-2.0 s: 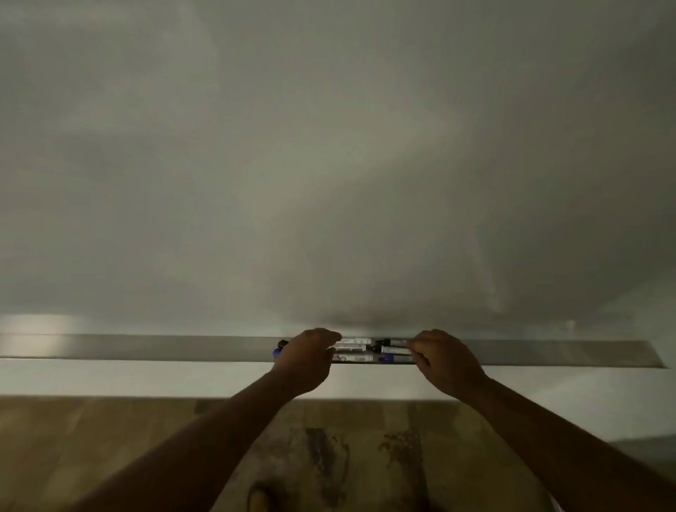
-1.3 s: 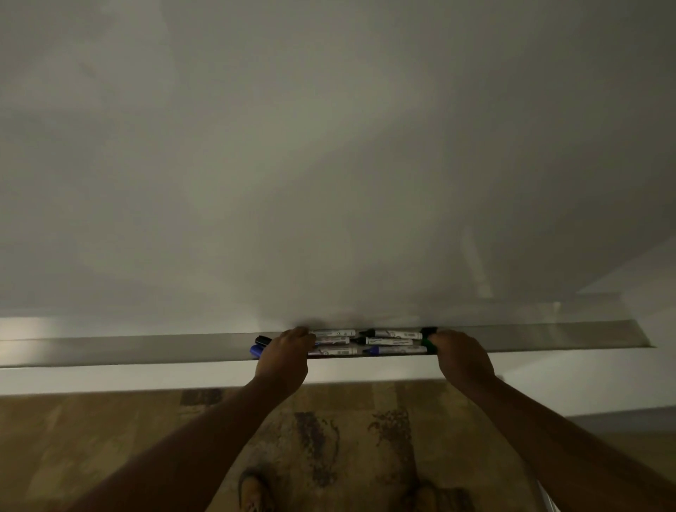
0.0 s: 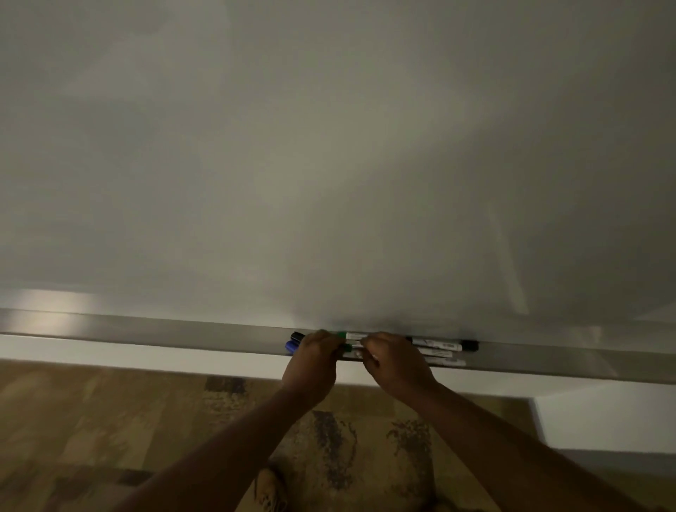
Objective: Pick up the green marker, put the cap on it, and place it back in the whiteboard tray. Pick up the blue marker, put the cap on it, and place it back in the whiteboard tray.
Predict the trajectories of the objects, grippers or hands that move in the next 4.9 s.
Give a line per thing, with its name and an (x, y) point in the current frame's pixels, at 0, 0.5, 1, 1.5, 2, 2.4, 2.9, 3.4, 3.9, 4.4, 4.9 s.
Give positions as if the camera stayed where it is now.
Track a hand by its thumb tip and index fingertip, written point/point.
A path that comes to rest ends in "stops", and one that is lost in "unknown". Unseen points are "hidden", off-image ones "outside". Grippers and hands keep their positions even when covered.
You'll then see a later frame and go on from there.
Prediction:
green marker: (364, 345) (369, 338) (369, 335) (376, 340) (379, 335) (386, 338) (379, 339) (355, 346) (359, 347) (370, 345) (378, 347)
green marker cap: (341, 338) (336, 335) (330, 326) (334, 336) (344, 329) (355, 330) (351, 334) hidden hidden hidden hidden
left hand: (338, 350)/(346, 344) (329, 339)/(334, 336) (324, 333)/(330, 325) (335, 336)/(345, 331) (339, 309)/(345, 343) (347, 312)/(348, 345) (360, 331)/(361, 327) (319, 348)/(334, 338) (326, 350)/(340, 343) (335, 356)/(351, 341) (337, 356)/(351, 340)
right hand: (366, 354)/(364, 351) (398, 364)/(390, 358) (385, 357)/(381, 347) (394, 350)/(391, 347) (382, 339)/(382, 327) (388, 341)/(389, 332) (395, 347)/(387, 331) (416, 363)/(406, 348) (444, 373)/(426, 360) (434, 370)/(430, 357) (433, 367)/(428, 358)

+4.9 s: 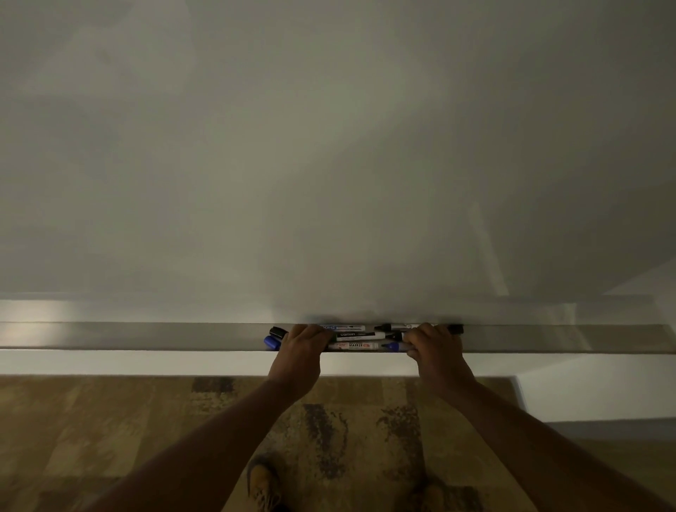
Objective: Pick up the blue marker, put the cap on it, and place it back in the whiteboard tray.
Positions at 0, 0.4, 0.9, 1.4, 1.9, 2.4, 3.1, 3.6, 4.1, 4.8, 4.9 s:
blue marker with pale barrel: (409, 346) (373, 338) (349, 338) (356, 340) (353, 327) (356, 318) (356, 315) (332, 318) (267, 310) (245, 341) (242, 341)
blue marker cap: (271, 342) (281, 342) (285, 339) hidden hidden hidden hidden (305, 309) (271, 301) (274, 342) (271, 343)
left hand: (317, 348)/(330, 331) (277, 344)/(281, 337) (295, 341)/(291, 328) (320, 327)/(329, 331) (322, 289)/(333, 316) (323, 276)/(331, 320) (329, 281)/(330, 320) (321, 315)/(313, 303) (285, 309)/(280, 300) (260, 347)/(278, 332) (257, 349)/(275, 332)
right hand: (412, 353)/(407, 344) (378, 343)/(372, 336) (360, 341)/(355, 332) (365, 340)/(357, 326) (364, 324)/(361, 306) (373, 313)/(370, 303) (368, 316)/(365, 309) (361, 328)/(354, 311) (358, 342)/(355, 323) (367, 349)/(362, 346) (367, 349)/(361, 349)

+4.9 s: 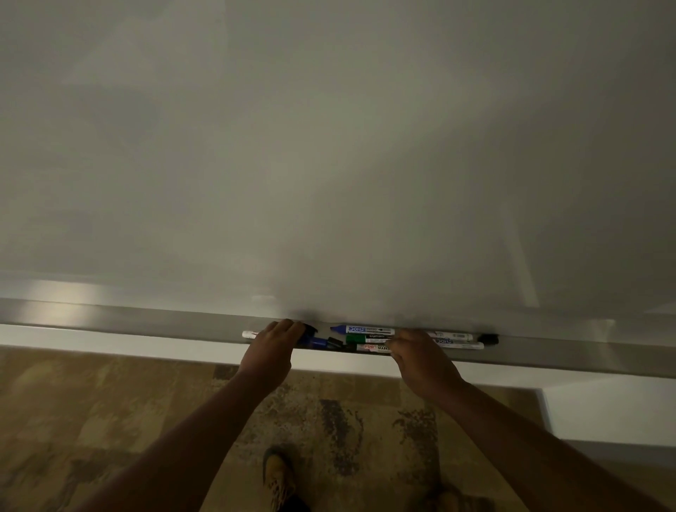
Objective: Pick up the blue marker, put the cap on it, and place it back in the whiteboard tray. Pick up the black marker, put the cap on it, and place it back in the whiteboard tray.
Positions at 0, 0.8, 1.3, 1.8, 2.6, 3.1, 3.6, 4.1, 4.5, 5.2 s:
black marker with red-printed label: (375, 348) (393, 350) (402, 344) (401, 335) (410, 307) (408, 315) (400, 322) (387, 344) (385, 347) (382, 350)
black marker cap: (335, 342) (336, 344) (346, 342) (368, 332) (377, 303) (381, 313) (377, 321) (368, 344) (366, 348) (362, 348)
left hand: (286, 346)/(305, 330) (322, 349)/(330, 335) (338, 348)/(351, 335) (367, 330)/(379, 316) (367, 264)/(374, 322) (369, 274)/(377, 326) (386, 330)/(390, 321) (365, 348)/(374, 339) (356, 350)/(370, 340) (341, 351)/(347, 335)
right hand: (397, 354)/(391, 353) (402, 354)/(406, 348) (412, 349)/(414, 347) (423, 339)/(422, 338) (430, 313)/(419, 300) (428, 315)/(420, 310) (415, 328)/(413, 313) (411, 353)/(402, 348) (411, 356)/(400, 345) (402, 355)/(386, 339)

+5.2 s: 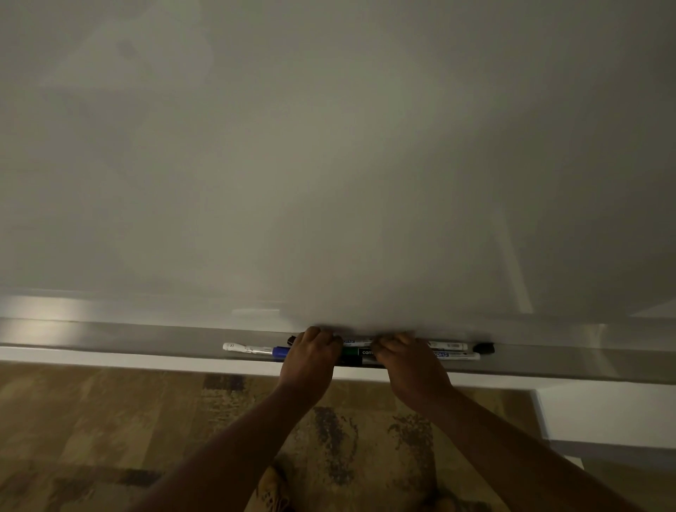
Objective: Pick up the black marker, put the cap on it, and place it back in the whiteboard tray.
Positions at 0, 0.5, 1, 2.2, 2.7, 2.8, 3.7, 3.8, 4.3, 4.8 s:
blue marker with blue-printed label: (356, 343) (356, 345) (363, 344) (395, 354) (395, 349) (393, 347) (378, 367) (374, 355) (364, 352) (368, 346)
blue marker cap: hidden hidden hidden (343, 348) (352, 341) (356, 341) (355, 363) hidden hidden hidden
left hand: (331, 365)/(337, 348) (324, 360)/(335, 349) (337, 365)/(345, 348) (336, 349)/(349, 342) (353, 337)/(365, 325) (356, 329)/(362, 331) (359, 344)/(359, 366) (366, 365)/(365, 351) (331, 358)/(344, 345) (336, 357)/(349, 345)
right hand: (394, 368)/(377, 351) (389, 367)/(375, 345) (378, 368)/(367, 348) (422, 369)/(401, 344) (405, 358)/(399, 336) (405, 355)/(400, 336) (385, 373)/(385, 368) (380, 374)/(380, 371) (415, 370)/(407, 347) (468, 381)/(448, 364)

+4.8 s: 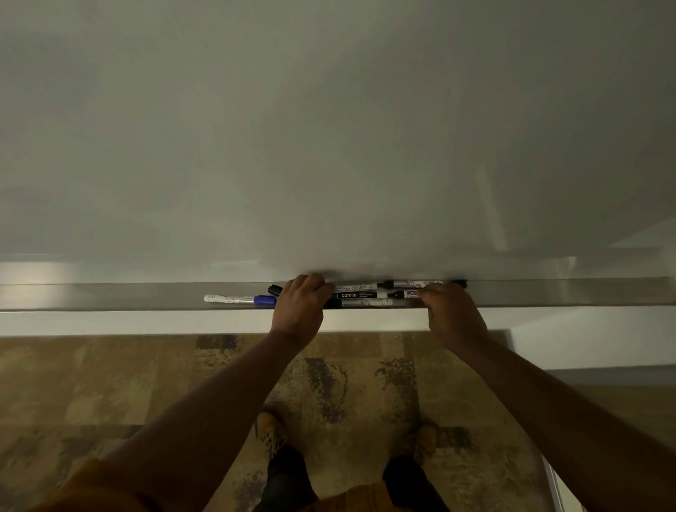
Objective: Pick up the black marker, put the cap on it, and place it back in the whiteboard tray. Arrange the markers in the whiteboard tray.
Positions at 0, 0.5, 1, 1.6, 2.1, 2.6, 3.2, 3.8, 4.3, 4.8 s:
black marker with white barrel: (418, 293) (421, 292) (413, 290) (378, 292) (370, 300) (366, 306) (403, 303) (453, 290) (458, 298) (458, 298)
black marker cap: (275, 290) (275, 290) (301, 289) (336, 286) (347, 286) (345, 289) (372, 297) (408, 302) stops
left hand: (316, 300)/(328, 288) (309, 303)/(323, 291) (290, 298)/(300, 302) (335, 286)/(338, 275) (342, 280)/(346, 271) (335, 259)/(342, 308) (368, 274)/(368, 310) (391, 289)/(388, 294) (376, 292)/(378, 289) (372, 299)/(378, 290)
right hand: (441, 313)/(423, 300) (439, 308)/(427, 304) (437, 313)/(425, 304) (405, 301)/(386, 280) (381, 298)/(374, 279) (376, 296)/(373, 283) (398, 304)/(393, 289) (450, 314)/(436, 304) (473, 303)/(460, 298) (469, 299)/(460, 298)

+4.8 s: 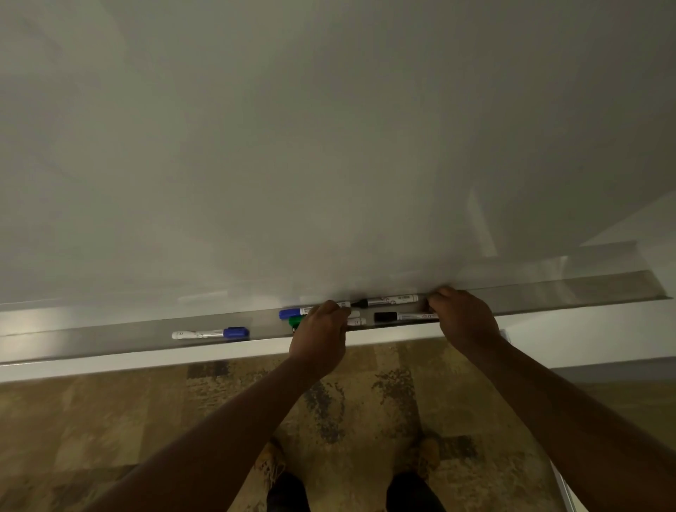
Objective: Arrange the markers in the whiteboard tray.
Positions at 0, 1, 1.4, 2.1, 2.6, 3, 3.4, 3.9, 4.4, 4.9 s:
blue marker with pale barrel: (210, 334) (210, 334) (210, 334) (210, 334) (210, 334) (210, 334) (210, 334) (205, 334) (255, 334) (251, 335)
black marker with red-printed label: (386, 301) (385, 301) (392, 304) (374, 306) (337, 302) (333, 309) (337, 308) (340, 306) (325, 311) (302, 311)
blue marker cap: (236, 333) (236, 333) (236, 333) (236, 333) (236, 333) (236, 333) (236, 333) (257, 332) (280, 331) (276, 333)
black marker cap: hidden (355, 309) (343, 314) (328, 310) (303, 309) (305, 315) (313, 311) (314, 307) (296, 313) (274, 311)
left hand: (344, 322)/(350, 311) (355, 314)/(363, 305) (345, 317)/(349, 309) (329, 317)/(337, 305) (286, 286)/(310, 323) (284, 290)/(304, 331) (295, 288)/(300, 330) (240, 342)/(241, 329) (260, 345)/(271, 328) (254, 336)/(263, 324)
right hand: (443, 313)/(434, 313) (401, 315)/(386, 307) (412, 315)/(405, 316) (391, 317)/(377, 308) (340, 311)/(338, 296) (333, 316)/(333, 308) (335, 315)/(336, 307) (352, 316)/(340, 301) (329, 318)/(320, 306) (304, 315)/(295, 309)

